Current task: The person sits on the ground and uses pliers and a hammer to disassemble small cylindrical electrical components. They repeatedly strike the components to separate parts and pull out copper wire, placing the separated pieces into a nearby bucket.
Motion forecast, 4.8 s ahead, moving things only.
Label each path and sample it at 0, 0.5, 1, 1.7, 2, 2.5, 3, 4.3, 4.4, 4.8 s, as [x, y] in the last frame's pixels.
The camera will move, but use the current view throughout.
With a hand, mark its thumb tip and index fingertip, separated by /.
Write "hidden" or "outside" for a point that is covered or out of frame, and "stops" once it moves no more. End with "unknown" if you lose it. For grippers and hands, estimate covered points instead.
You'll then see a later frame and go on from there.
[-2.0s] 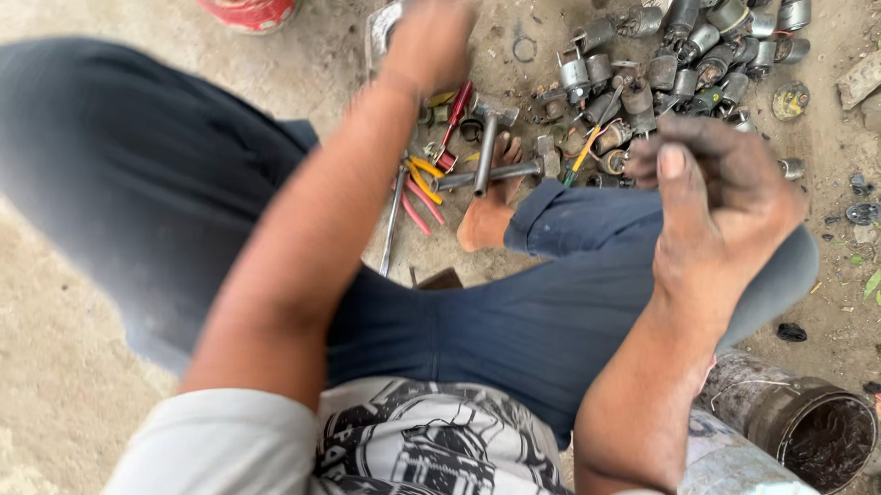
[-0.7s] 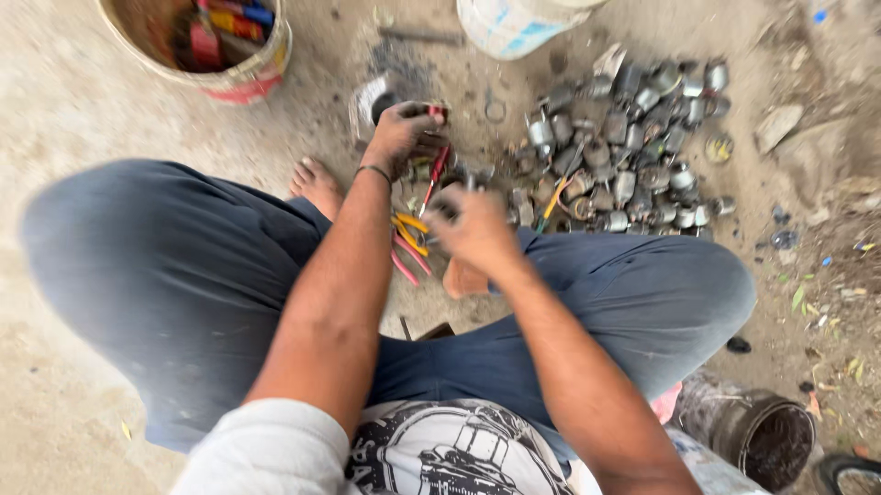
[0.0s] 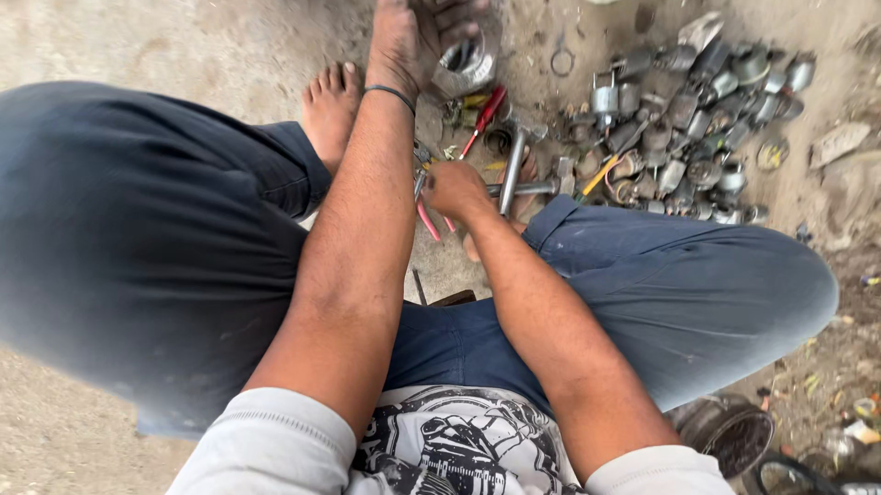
red copper wire spool: outside outside outside outside hidden hidden hidden outside outside [728, 13]
pink-handled pliers: [432, 217] [430, 215] [452, 193] [491, 152] [513, 129] [524, 104] [534, 97] [535, 7] [496, 2] [493, 51]
left hand: outside outside outside outside outside outside outside [543, 40]/[535, 44] [522, 26]/[514, 36] [490, 105]/[475, 102]
right hand: [426, 192]/[432, 188] [439, 183]/[444, 178] [396, 193]/[405, 182] [400, 187]/[404, 188] [507, 119]/[496, 124] [493, 142]/[494, 154] [517, 130]/[527, 124] [523, 108]/[566, 83] [534, 94]/[567, 78] [577, 77]/[580, 76]

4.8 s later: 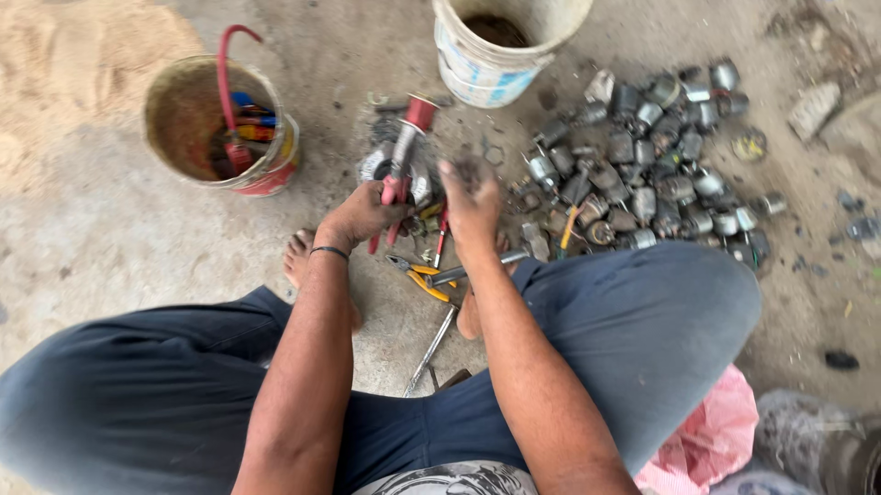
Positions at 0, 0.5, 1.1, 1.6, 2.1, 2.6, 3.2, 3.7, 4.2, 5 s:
red copper wire spool: [420, 114] [468, 161] [449, 174] [443, 182] [433, 175] [363, 192] [357, 203] [365, 206] [368, 202] [357, 196]
pink-handled pliers: [395, 179] [353, 175] [370, 177] [378, 189] [385, 202] [352, 230] [361, 243] [368, 247] [371, 238] [364, 234]
hammer with bright steel handle: [472, 253] [472, 253] [472, 253] [472, 253] [472, 253] [468, 240] [458, 210] [307, 58] [416, 161] [414, 184]
left hand: [409, 214]/[403, 216] [345, 188]/[342, 185] [320, 192]/[346, 180] [350, 206]/[357, 197] [368, 221]/[364, 208] [346, 256]/[334, 243] [357, 251]/[350, 259] [365, 249]/[351, 257] [369, 246]/[359, 255] [373, 261]/[366, 272]
right hand: [446, 168]/[456, 164] [448, 172]/[464, 157] [445, 190]/[449, 161] [447, 199]/[443, 166] [441, 198]/[444, 144] [459, 237]/[480, 224] [454, 222]/[461, 222] [375, 21]/[380, 45] [415, 169]/[424, 183] [407, 218]/[421, 227]

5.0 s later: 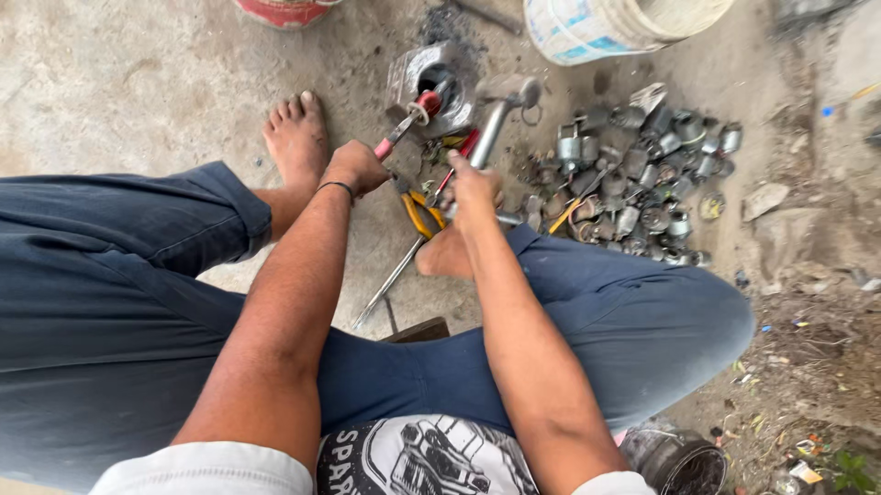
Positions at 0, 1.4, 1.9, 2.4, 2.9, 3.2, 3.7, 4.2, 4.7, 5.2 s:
red copper wire spool: [425, 106] [433, 117] [427, 116] [435, 109] [439, 123] [439, 123] [439, 123] [439, 123] [456, 136] [457, 132]
pink-handled pliers: [390, 142] [397, 141] [395, 145] [390, 143] [401, 179] [406, 184] [400, 177] [404, 162] [414, 165] [420, 164]
hammer with bright steel handle: [489, 131] [606, 114] [798, 135] [571, 120] [754, 70] [727, 74] [689, 80] [699, 200] [719, 211] [730, 223]
left hand: [385, 178]/[368, 182] [397, 148]/[375, 150] [392, 175]/[385, 176] [394, 172]/[373, 173] [424, 192]/[410, 189] [432, 191]/[420, 208] [423, 180]/[414, 193] [397, 186]/[398, 189] [406, 190]/[396, 175] [413, 192]/[403, 178]
right hand: [450, 156]/[456, 173] [541, 132]/[552, 146] [678, 110]/[686, 118] [509, 115]/[553, 104] [635, 70]/[629, 87] [589, 85]/[601, 94] [588, 92]/[584, 126] [594, 176]/[584, 201] [634, 175]/[610, 201] [640, 181]/[618, 208]

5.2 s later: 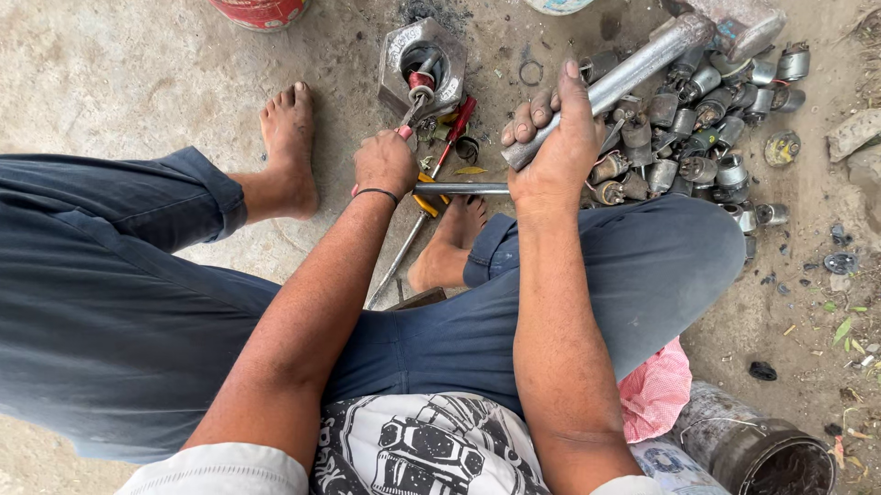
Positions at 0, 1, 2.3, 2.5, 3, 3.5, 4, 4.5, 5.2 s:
red copper wire spool: [421, 85] [430, 79] [442, 51] [463, 43] [458, 40] [456, 46] [441, 43] [394, 80] [390, 86]
pink-handled pliers: [405, 131] [399, 143] [395, 137] [387, 134] [397, 121] [408, 117] [399, 110] [374, 131] [377, 134]
hammer with bright steel handle: [640, 69] [520, 114] [448, 178] [448, 178] [448, 178] [448, 178] [448, 178] [448, 168] outside
left hand: [401, 158]/[392, 148] [396, 166]/[386, 161] [390, 168]/[386, 166] [391, 167]/[391, 161] [397, 158]/[408, 138] [410, 158]/[408, 146] [397, 139]/[390, 122] [371, 164]/[362, 151] [374, 164]/[370, 160]
right hand: [575, 69]/[563, 107] [499, 121]/[500, 130] [443, 56]/[455, 33] [471, 51]/[468, 27] [472, 47]/[461, 22] [472, 53]/[456, 29] [456, 45]/[443, 38] [442, 170]/[455, 181] outside

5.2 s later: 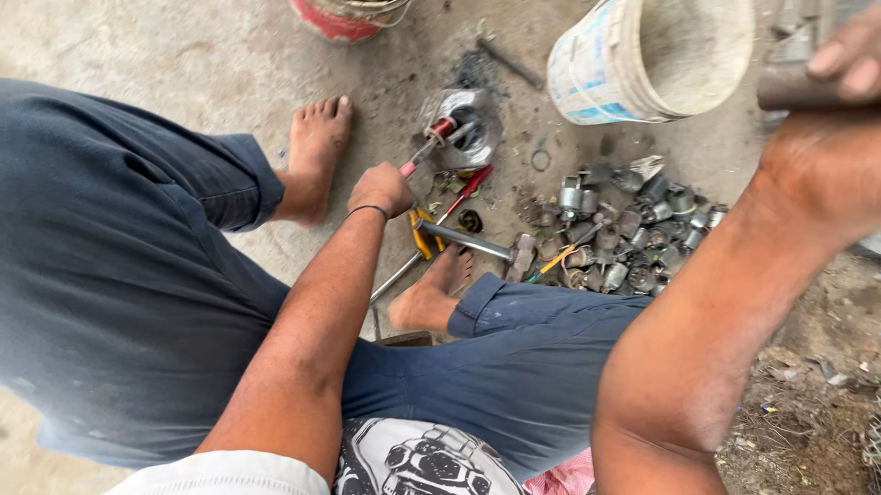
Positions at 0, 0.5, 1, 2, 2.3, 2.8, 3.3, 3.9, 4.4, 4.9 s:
red copper wire spool: [440, 129] [442, 126] [448, 123] [438, 115] [450, 138] [446, 136] [446, 140] [433, 177] [459, 180] [458, 188]
pink-handled pliers: [412, 165] [414, 163] [419, 158] [409, 150] [404, 159] [405, 162] [408, 176] [402, 190] [406, 199] [405, 214]
hammer with bright steel handle: [833, 83] [622, 111] [539, 157] [501, 148] [779, 138] [490, 174] [807, 163] [510, 147] [500, 211] [484, 194]
left hand: [400, 192]/[394, 185] [407, 192]/[401, 184] [408, 190]/[401, 183] [401, 169]/[385, 167] [404, 164]/[380, 157] [393, 157]/[376, 153] [411, 203]/[390, 208] [393, 224]/[382, 226] [389, 226]/[386, 221] [393, 237]/[387, 234]
right hand: [727, 105]/[702, 85] [628, 124]/[581, 120] [458, 162]/[461, 179] [455, 166]/[460, 183] [694, 126]/[689, 121] [446, 193]/[454, 202] [733, 132]/[711, 147] [474, 169]/[480, 193] [472, 205]/[488, 217] [475, 167]/[465, 169]

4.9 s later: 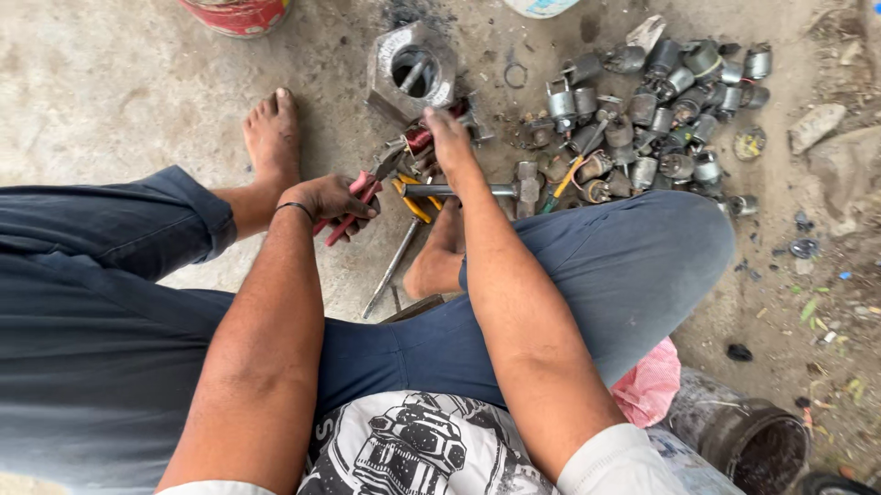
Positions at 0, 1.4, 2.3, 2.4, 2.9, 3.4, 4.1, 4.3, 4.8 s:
red copper wire spool: [418, 139] [474, 116] [352, 76] [357, 75] [379, 95] [392, 95] [388, 104] stops
pink-handled pliers: [365, 188] [399, 151] [352, 162] [348, 163] [322, 170] stops
hammer with dark steel handle: [487, 190] [487, 190] [487, 190] [487, 190] [487, 190] [464, 205] [470, 213] stops
left hand: [371, 214]/[366, 213] [383, 178]/[387, 163] [333, 51]/[344, 63] [335, 51]/[346, 62] [363, 72]/[370, 85] [372, 73]/[380, 84] [370, 79]/[378, 92] stops
right hand: [428, 110]/[423, 116] [497, 91]/[484, 85] [436, 148]/[432, 124] [433, 169]/[420, 138] [444, 162]/[442, 142] [459, 167]/[473, 158] [455, 156]/[467, 133] [457, 162]/[468, 139] [448, 154]/[454, 140]

